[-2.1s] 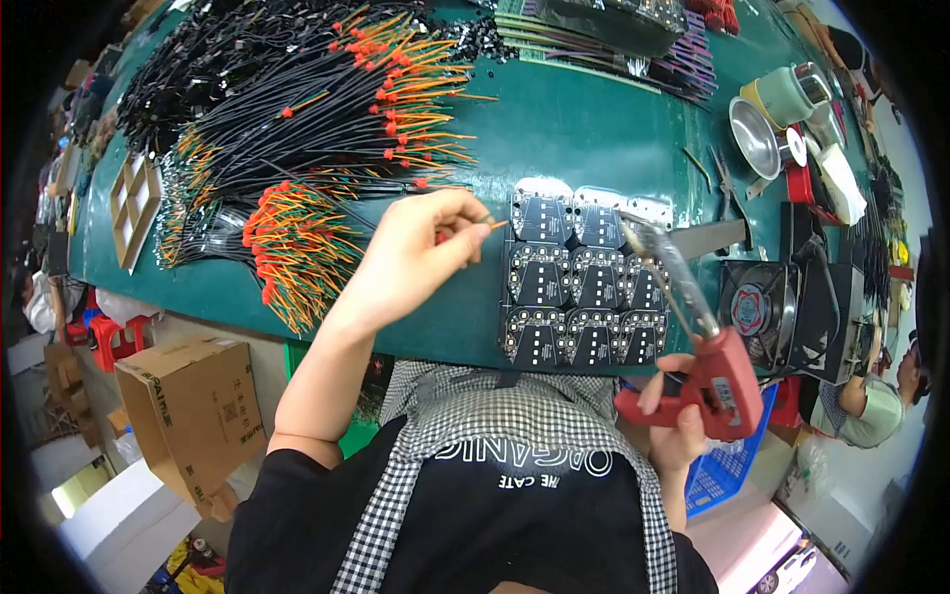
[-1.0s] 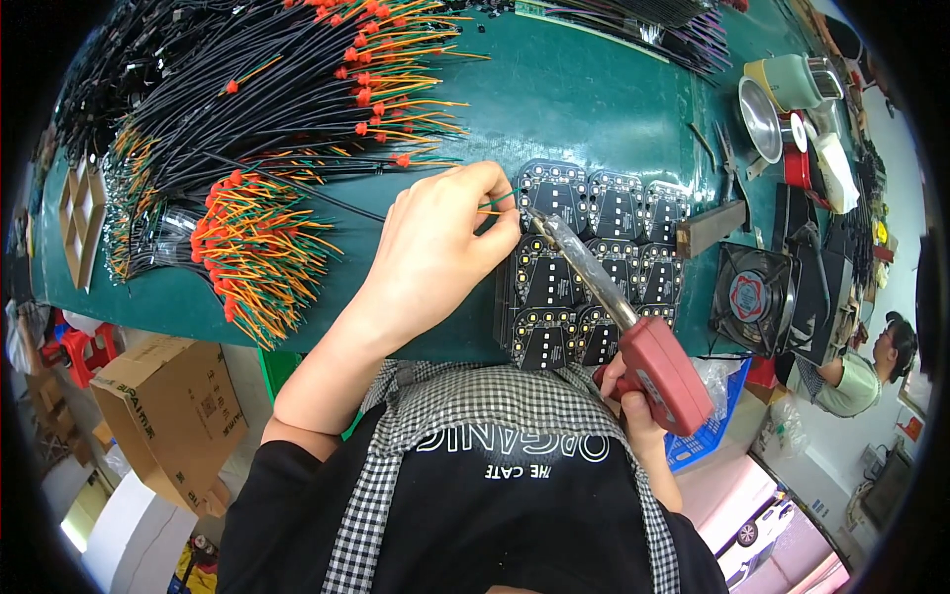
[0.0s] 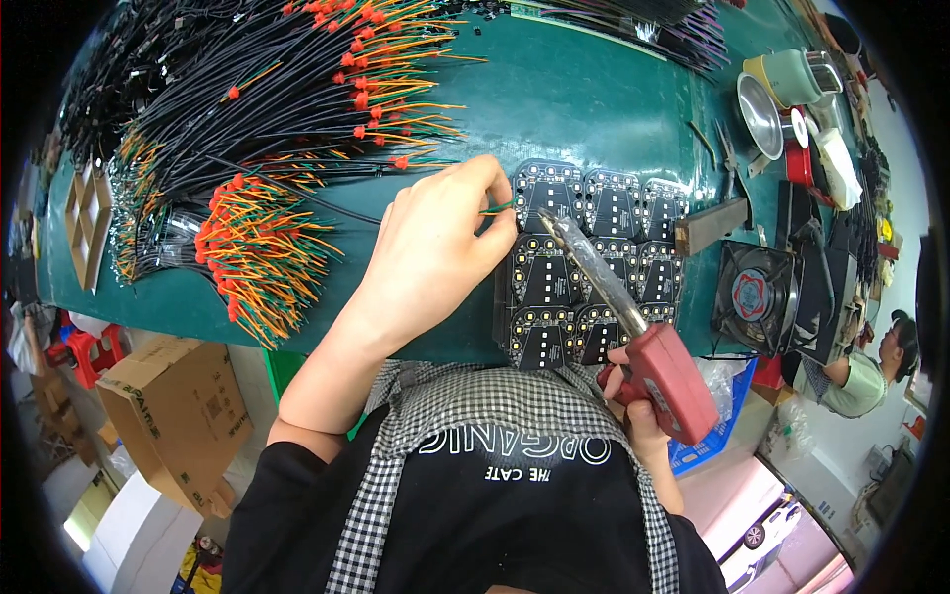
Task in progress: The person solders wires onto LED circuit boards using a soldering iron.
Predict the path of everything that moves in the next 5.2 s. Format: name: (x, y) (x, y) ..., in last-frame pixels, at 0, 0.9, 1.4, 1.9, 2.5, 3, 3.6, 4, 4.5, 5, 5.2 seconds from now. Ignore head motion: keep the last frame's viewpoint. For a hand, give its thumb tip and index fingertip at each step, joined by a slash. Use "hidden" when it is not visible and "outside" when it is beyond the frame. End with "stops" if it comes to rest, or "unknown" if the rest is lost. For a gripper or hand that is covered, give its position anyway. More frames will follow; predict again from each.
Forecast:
red soldering gun: (649, 345) (638, 338) (645, 340) (663, 339) (640, 328) (646, 329) (677, 337) (700, 338) (676, 337) (670, 338) (662, 340)
black cable with red grommet: (356, 215) (355, 224) (356, 218) (405, 231) (353, 222) (349, 220) (373, 226) stops
black cable with red grommet: hidden hidden hidden hidden hidden hidden (273, 154) (388, 193) (426, 188) stops
left hand: (502, 214)/(485, 210) (505, 226)/(495, 221) (504, 222)/(495, 215) (411, 153)/(408, 135) (495, 220)/(489, 212) (493, 218)/(484, 208) (379, 130)/(384, 121) (544, 218)/(551, 194) (545, 237)/(571, 225) (537, 237)/(567, 220) (537, 240)/(569, 221)
right hand: (612, 408)/(623, 345) (601, 393)/(625, 332) (612, 399)/(625, 332) (643, 407)/(636, 336) (627, 393)/(614, 341) (625, 394)/(622, 330) (659, 398)/(653, 331) (680, 399)/(677, 333) (656, 401)/(648, 341) (657, 394)/(642, 347) (627, 399)/(646, 337)

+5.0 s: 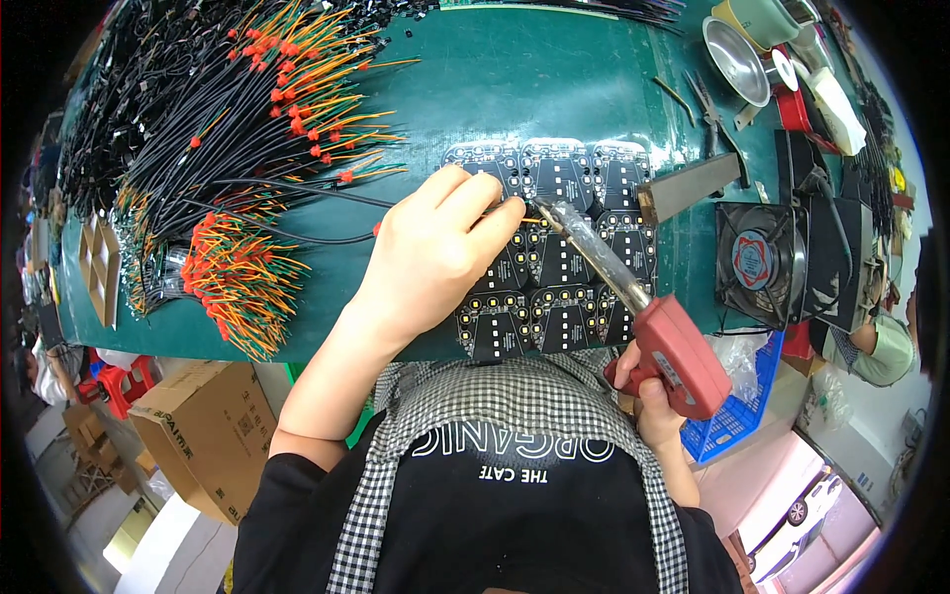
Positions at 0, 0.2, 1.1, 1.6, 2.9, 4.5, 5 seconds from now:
red soldering gun: (659, 318) (654, 321) (653, 322) (674, 314) (676, 314) (704, 314) (713, 314)
black cable with red grommet: hidden hidden hidden hidden hidden (241, 179) (384, 191)
left hand: (489, 226)/(514, 204) (490, 230)/(515, 205) (489, 238)/(513, 205) (506, 211)/(511, 172) (499, 208)/(493, 202) (340, 152)/(331, 146) (538, 200)/(534, 184)
right hand: (644, 382)/(633, 330) (617, 389)/(638, 318) (624, 385)/(641, 312) (654, 393)/(649, 313) (657, 383)/(642, 314) (689, 382)/(678, 309) (699, 379)/(692, 303)

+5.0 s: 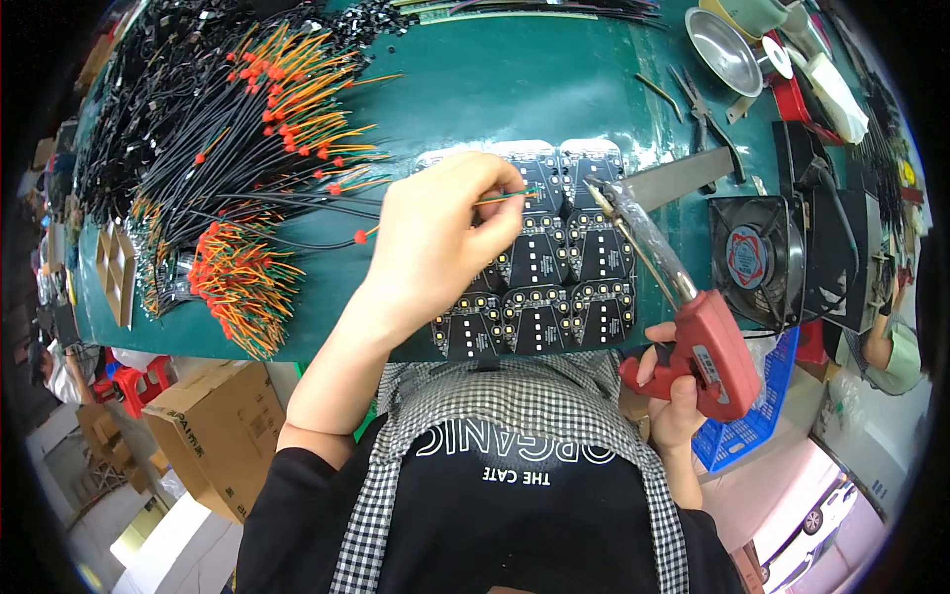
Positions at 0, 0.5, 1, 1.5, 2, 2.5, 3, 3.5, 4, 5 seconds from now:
red soldering gun: (702, 315) (684, 316) (677, 313) (690, 321) (681, 321) (676, 321) (714, 327) (701, 347) (618, 386) (603, 375)
black cable with red grommet: (361, 199) (395, 189) stops
black cable with red grommet: hidden hidden hidden hidden hidden hidden (259, 153) (314, 187) (318, 270) (326, 273)
left hand: (510, 203)/(506, 187) (553, 193)/(540, 183) (551, 194)/(536, 186) (549, 194)/(541, 179) (551, 199)/(544, 190) (549, 198)/(543, 188) (357, 100)/(350, 82) (364, 147)/(360, 140) (422, 283)/(418, 278) (432, 287)/(422, 281)
right hand: (685, 383)/(683, 304) (669, 383)/(663, 315) (651, 377)/(662, 316) (671, 390)/(669, 316) (665, 385)/(663, 315) (650, 384)/(663, 314) (696, 387)/(690, 320) (676, 414)/(679, 336) (591, 449)/(596, 374) (566, 432)/(590, 366)

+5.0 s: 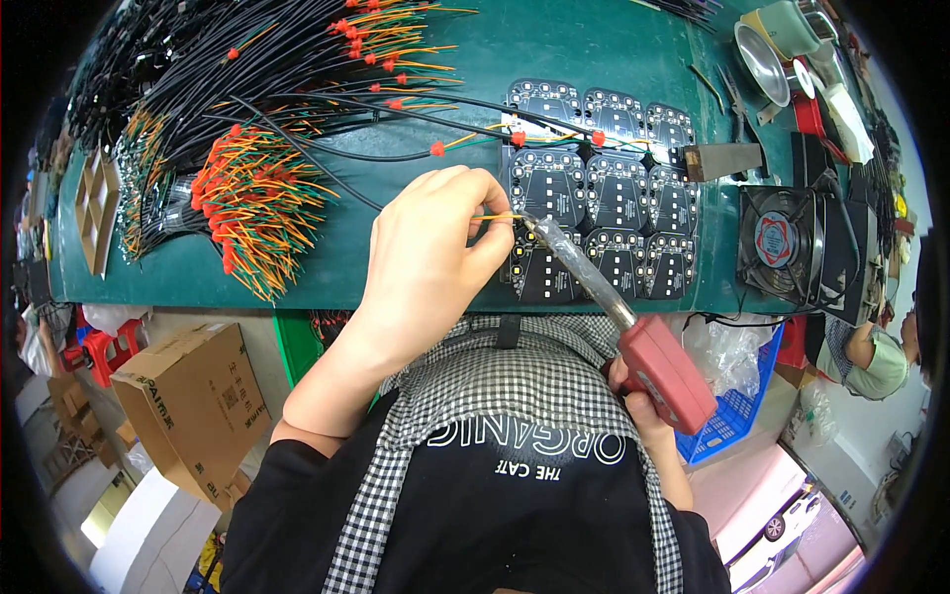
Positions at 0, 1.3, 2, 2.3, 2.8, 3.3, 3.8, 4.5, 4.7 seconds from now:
red soldering gun: (643, 339) (651, 332) (678, 334) (685, 324) (711, 329) (686, 345) (678, 343) (691, 345) (691, 337)
black cable with red grommet: (364, 200) (357, 200) (355, 203) (385, 218) stops
black cable with red grommet: hidden hidden hidden (277, 88) (307, 96) (394, 205) stops
left hand: (496, 223)/(487, 215) (495, 213)/(487, 204) (493, 208)/(488, 201) (395, 46)/(390, 35) (481, 77)/(483, 77) (564, 218)/(564, 209) (566, 225)/(557, 218) (565, 222)/(562, 210) (562, 204)/(564, 189)
right hand: (608, 396)/(627, 331) (617, 396)/(631, 324) (658, 401)/(647, 322) (668, 396)/(653, 315) (689, 396)/(674, 323) (673, 408)/(656, 336) (659, 406)/(652, 337) (674, 409)/(657, 334) (678, 403)/(656, 332)

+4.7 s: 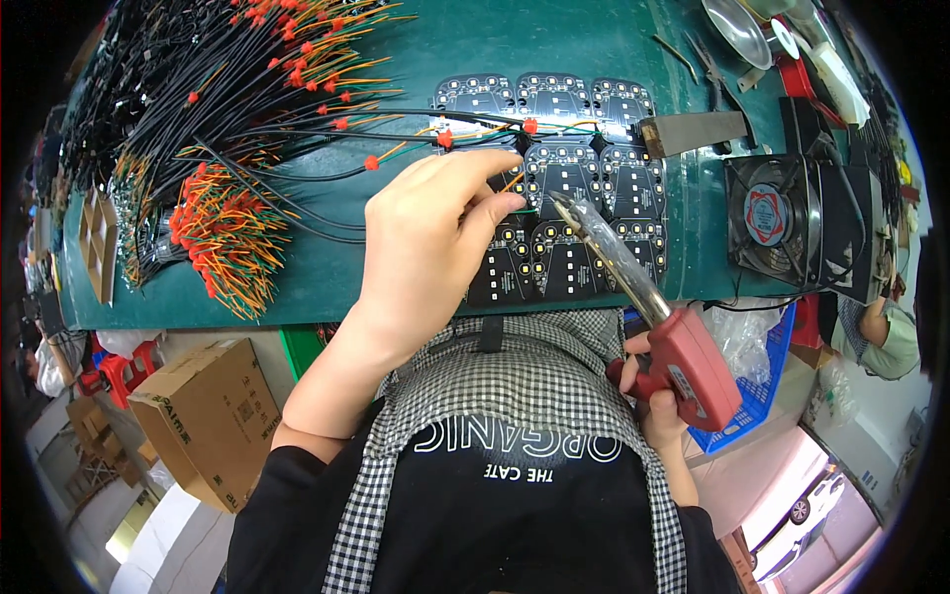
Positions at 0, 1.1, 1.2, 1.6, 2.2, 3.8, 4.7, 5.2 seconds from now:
red soldering gun: (674, 330) (691, 336) (699, 333) (697, 328) (708, 327) (701, 347) (703, 338) (726, 332)
black cable with red grommet: hidden hidden hidden (253, 103) (242, 91) hidden (425, 186) (409, 187)
left hand: (509, 201)/(507, 185) (519, 197)/(511, 195) (497, 162)/(484, 155) (364, 58)/(361, 51) (386, 16)/(387, 11) unknown
right hand: (657, 403)/(638, 325) (668, 405)/(646, 329) (676, 400)/(661, 322) (680, 393)/(668, 313) (688, 394)/(673, 318) (674, 406)/(672, 330) (679, 401)/(669, 327) (707, 392)/(695, 323)

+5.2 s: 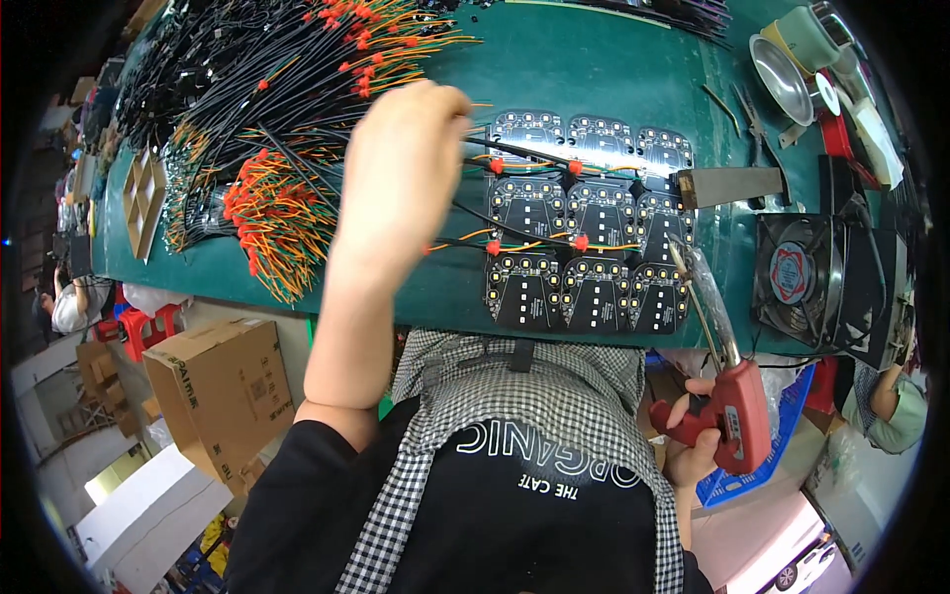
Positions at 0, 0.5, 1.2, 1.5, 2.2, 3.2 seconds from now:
red soldering gun: (738, 383) (737, 389) (645, 417) (638, 419) (629, 419) (644, 409)
black cable with red grommet: hidden (331, 102) (367, 279) stops
left hand: (467, 127)/(469, 110) (452, 65)/(449, 62) (479, 306)/(475, 305) (479, 306)/(474, 306) (487, 314)/(474, 308) (485, 303)/(482, 296)
right hand: (710, 438)/(710, 371) (706, 449)/(707, 378) (611, 473)/(625, 412) (600, 474)/(623, 412) (586, 478)/(619, 406) (610, 469)/(626, 407)

